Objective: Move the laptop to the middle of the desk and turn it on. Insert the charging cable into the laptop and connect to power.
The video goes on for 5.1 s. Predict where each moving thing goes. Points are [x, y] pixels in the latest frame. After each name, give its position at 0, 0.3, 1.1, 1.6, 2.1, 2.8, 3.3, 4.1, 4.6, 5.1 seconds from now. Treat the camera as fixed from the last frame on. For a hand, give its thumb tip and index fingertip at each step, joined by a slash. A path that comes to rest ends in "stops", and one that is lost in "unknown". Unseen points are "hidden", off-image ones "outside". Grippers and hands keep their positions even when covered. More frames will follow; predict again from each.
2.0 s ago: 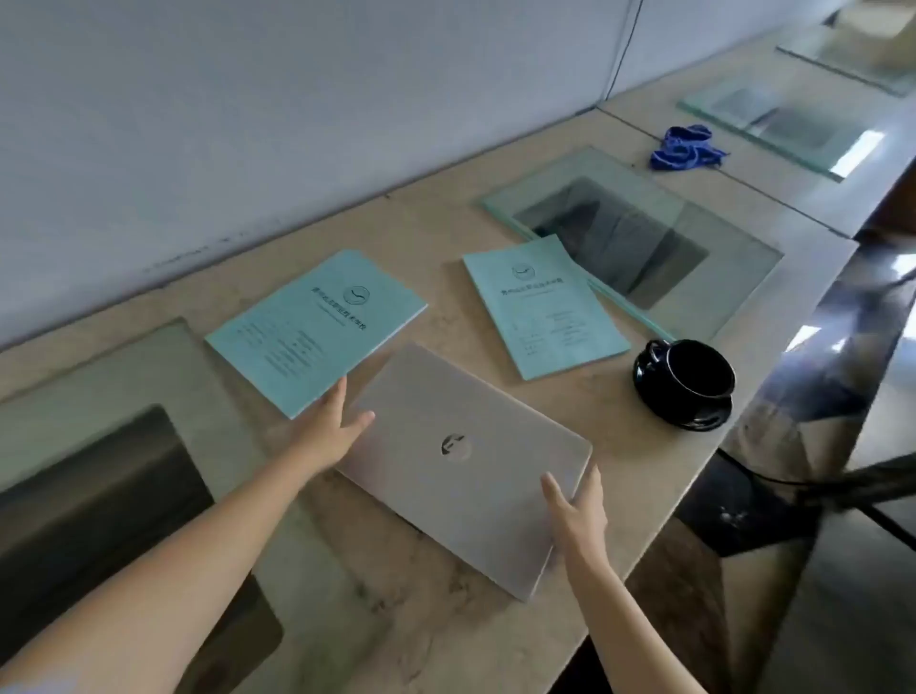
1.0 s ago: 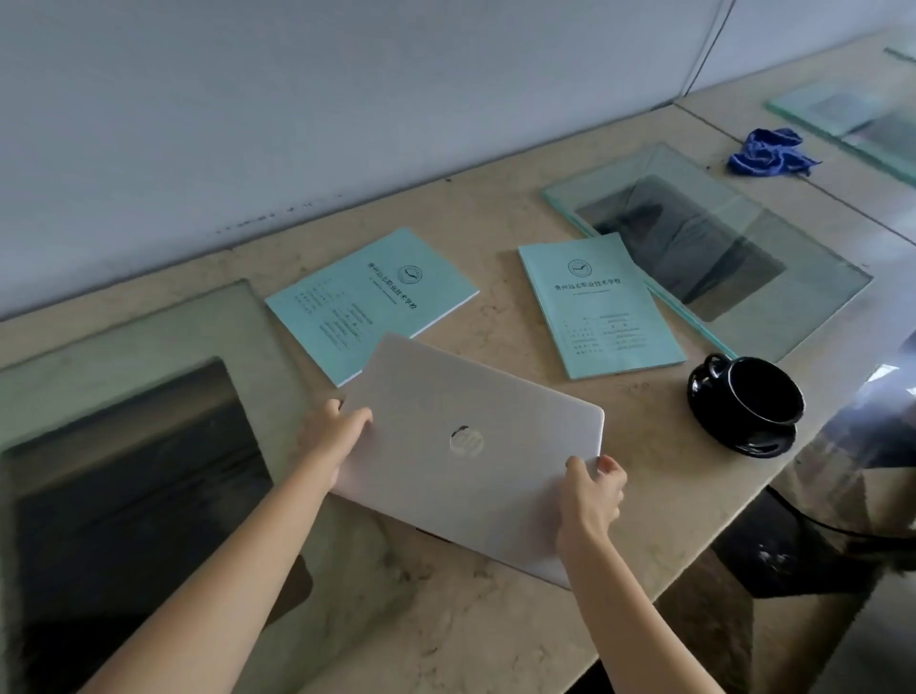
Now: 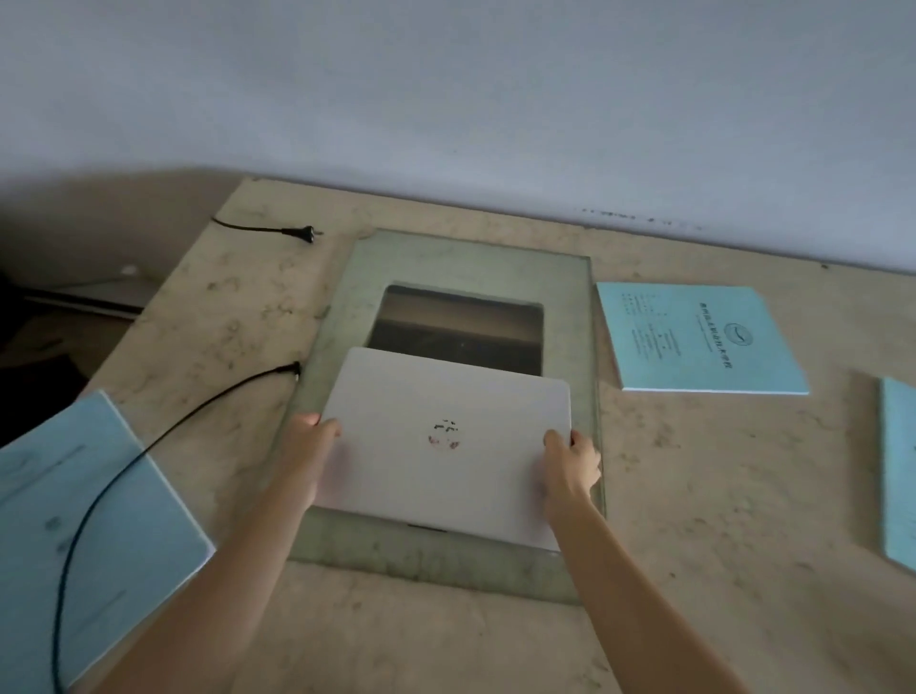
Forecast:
silver HP laptop: [445, 446] [442, 437] [447, 438] [448, 437] [445, 435] [442, 435] [445, 430] [451, 388] [453, 379] [453, 378]
left hand: [341, 429]/[336, 432] [334, 422]/[330, 432] [362, 495]/[315, 418] [352, 511]/[314, 430] [350, 509]/[311, 429] [337, 497]/[316, 436] [346, 487]/[314, 402] [339, 494]/[327, 388] stops
right hand: [553, 439]/[558, 441] [546, 435]/[561, 431] [411, 514]/[437, 427] [411, 518]/[418, 440] [415, 515]/[423, 443] [411, 505]/[406, 496] [418, 451]/[408, 440] [456, 236]/[450, 233] [466, 207]/[462, 204] [465, 210]/[461, 203]

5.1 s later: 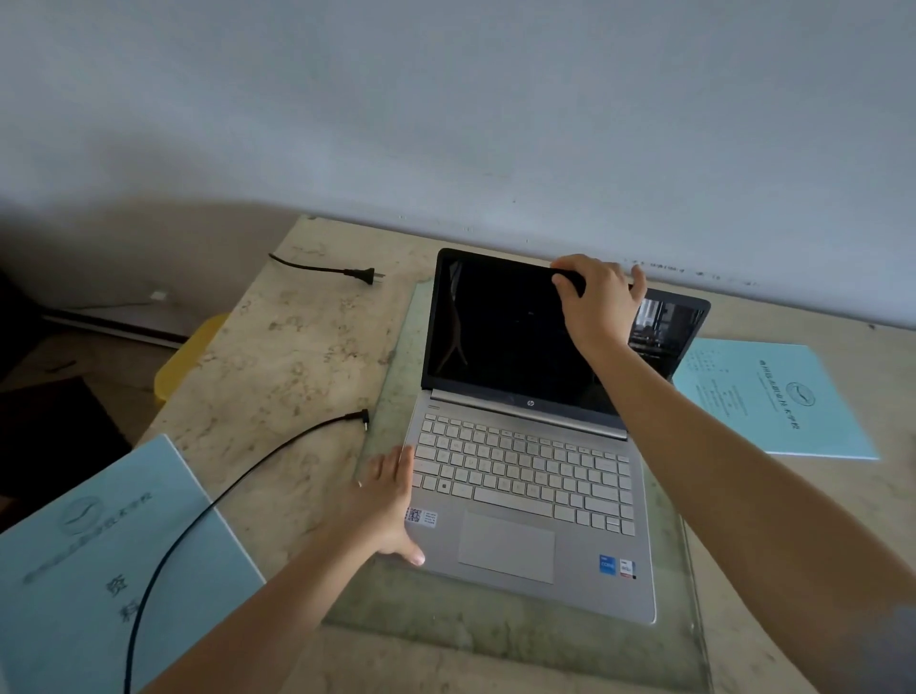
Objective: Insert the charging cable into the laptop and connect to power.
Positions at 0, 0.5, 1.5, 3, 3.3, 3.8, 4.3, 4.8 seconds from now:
black charging cable with angled connector: [355, 416] [355, 416] [355, 409] [649, 477] [647, 463] [649, 464] stops
left hand: [419, 556]/[405, 439] [356, 443]/[356, 422] [314, 402]/[326, 417] [630, 537]/[632, 441] stops
right hand: [562, 270]/[556, 262] [394, 376]/[373, 381] [356, 394]/[360, 400] [654, 470]/[642, 463] [652, 455]/[640, 448] [654, 457]/[639, 449] [659, 458]/[642, 452] [656, 464]/[647, 457]

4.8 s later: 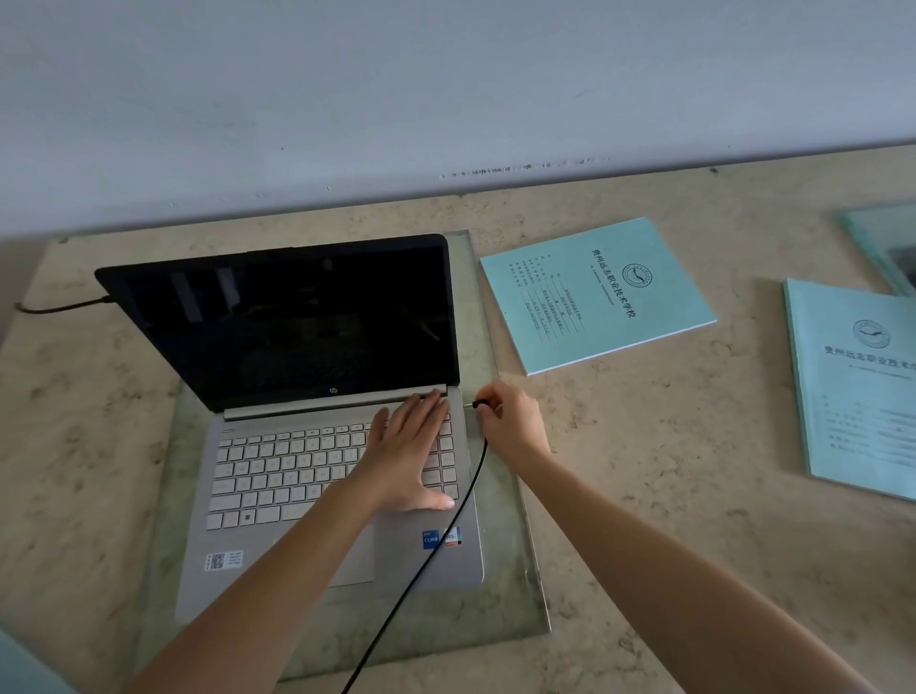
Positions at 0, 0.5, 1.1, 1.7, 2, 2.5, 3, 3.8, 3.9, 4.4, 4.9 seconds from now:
left hand: [457, 500]/[443, 393] [457, 499]/[443, 394] [457, 499]/[443, 394] [457, 499]/[443, 394] [457, 497]/[443, 394] [457, 496]/[443, 393] [457, 499]/[443, 394] [452, 500]/[428, 410] [437, 517]/[408, 427] [291, 629]/[229, 555] outside
right hand: [485, 408]/[476, 403] [481, 395]/[474, 390] [487, 396]/[477, 393] [481, 403]/[475, 402] [482, 401]/[468, 398] [476, 401]/[485, 389] [483, 405]/[481, 392] [438, 461]/[436, 411] [434, 473]/[432, 418] [362, 557]/[346, 484] outside/[77, 633]

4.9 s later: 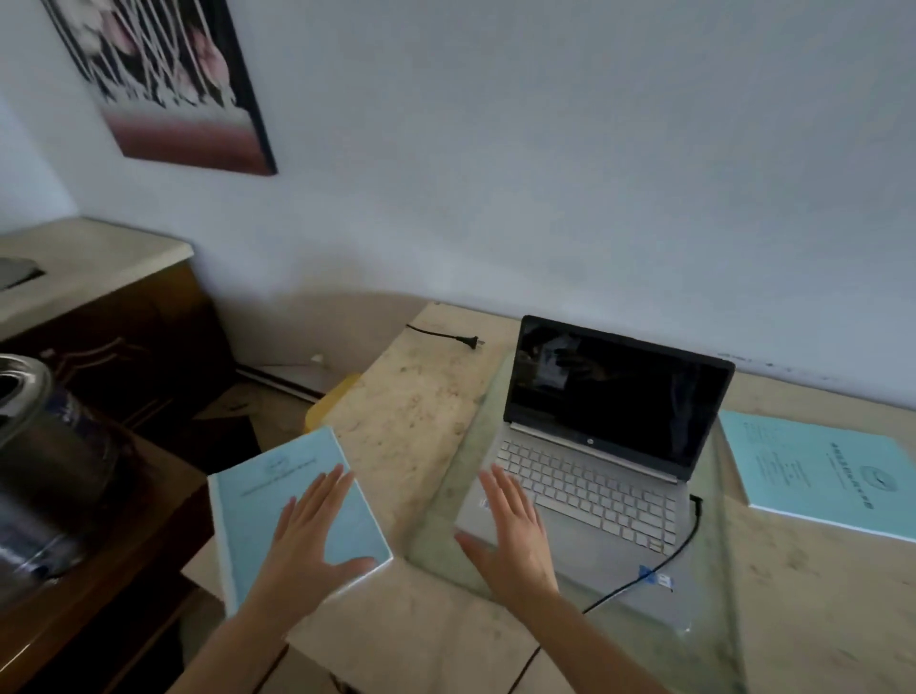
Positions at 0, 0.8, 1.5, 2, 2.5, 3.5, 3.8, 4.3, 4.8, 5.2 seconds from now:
black power cord with two-pin plug: [468, 341] [468, 341] [468, 341] [473, 343] [454, 327] [259, 260] [260, 291] [300, 358] [310, 366] [310, 366]
left hand: [378, 558]/[348, 468] [209, 455]/[193, 388] [376, 370]/[393, 329] [468, 341]/[477, 331] [452, 328]/[453, 325] [260, 266]/[259, 263] [262, 297]/[258, 294] [302, 361]/[298, 359] [313, 368]/[309, 366] [313, 369]/[309, 367]
right hand: [457, 527]/[483, 464] [310, 435]/[353, 395] [391, 375]/[436, 360] [417, 378]/[457, 370] [404, 351]/[441, 342] [284, 270]/[304, 247] [292, 299]/[302, 274] [319, 357]/[318, 342] [334, 366]/[337, 344] [343, 370]/[336, 343]

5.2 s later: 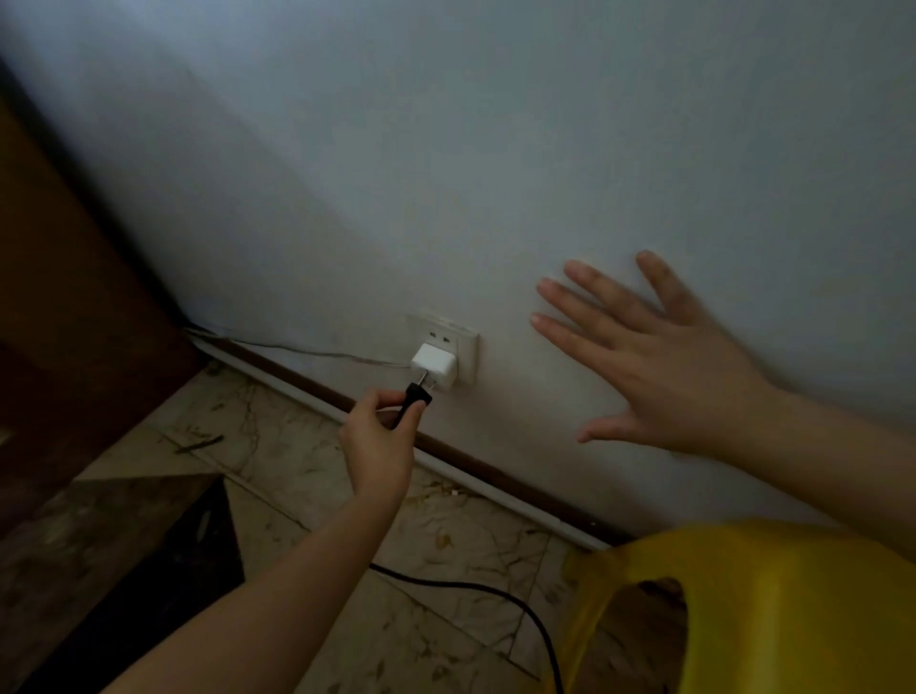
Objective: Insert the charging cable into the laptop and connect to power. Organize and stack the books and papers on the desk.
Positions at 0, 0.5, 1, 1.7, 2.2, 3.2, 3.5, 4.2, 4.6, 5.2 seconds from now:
left hand: [421, 400]/[409, 397] [424, 391]/[412, 393] [424, 387]/[411, 388] [273, 178]/[242, 114] unknown
right hand: [587, 436]/[553, 308] [584, 435]/[550, 307] [576, 441]/[550, 311] [573, 338]/[645, 41] unknown

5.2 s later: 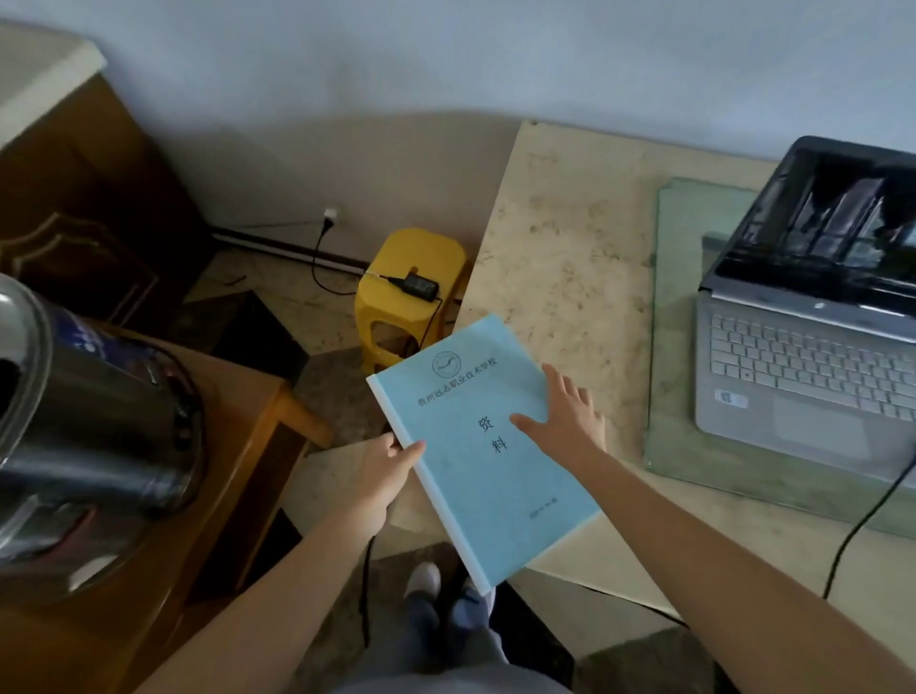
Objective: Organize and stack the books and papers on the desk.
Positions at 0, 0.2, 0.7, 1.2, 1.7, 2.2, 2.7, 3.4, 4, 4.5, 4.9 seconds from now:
thick light-blue book with white spine: [491, 441] [489, 453] [490, 442] [515, 439] [688, 552] outside outside outside outside outside outside
left hand: [423, 442]/[412, 437] [425, 428]/[412, 420] [451, 433]/[455, 401] [471, 395]/[480, 385] [665, 492]/[669, 479] outside outside outside outside outside outside
right hand: [512, 413]/[547, 362] [521, 409]/[557, 371] [524, 409]/[547, 391] [587, 424]/[587, 412] [816, 590]/[813, 574] outside outside outside outside outside outside

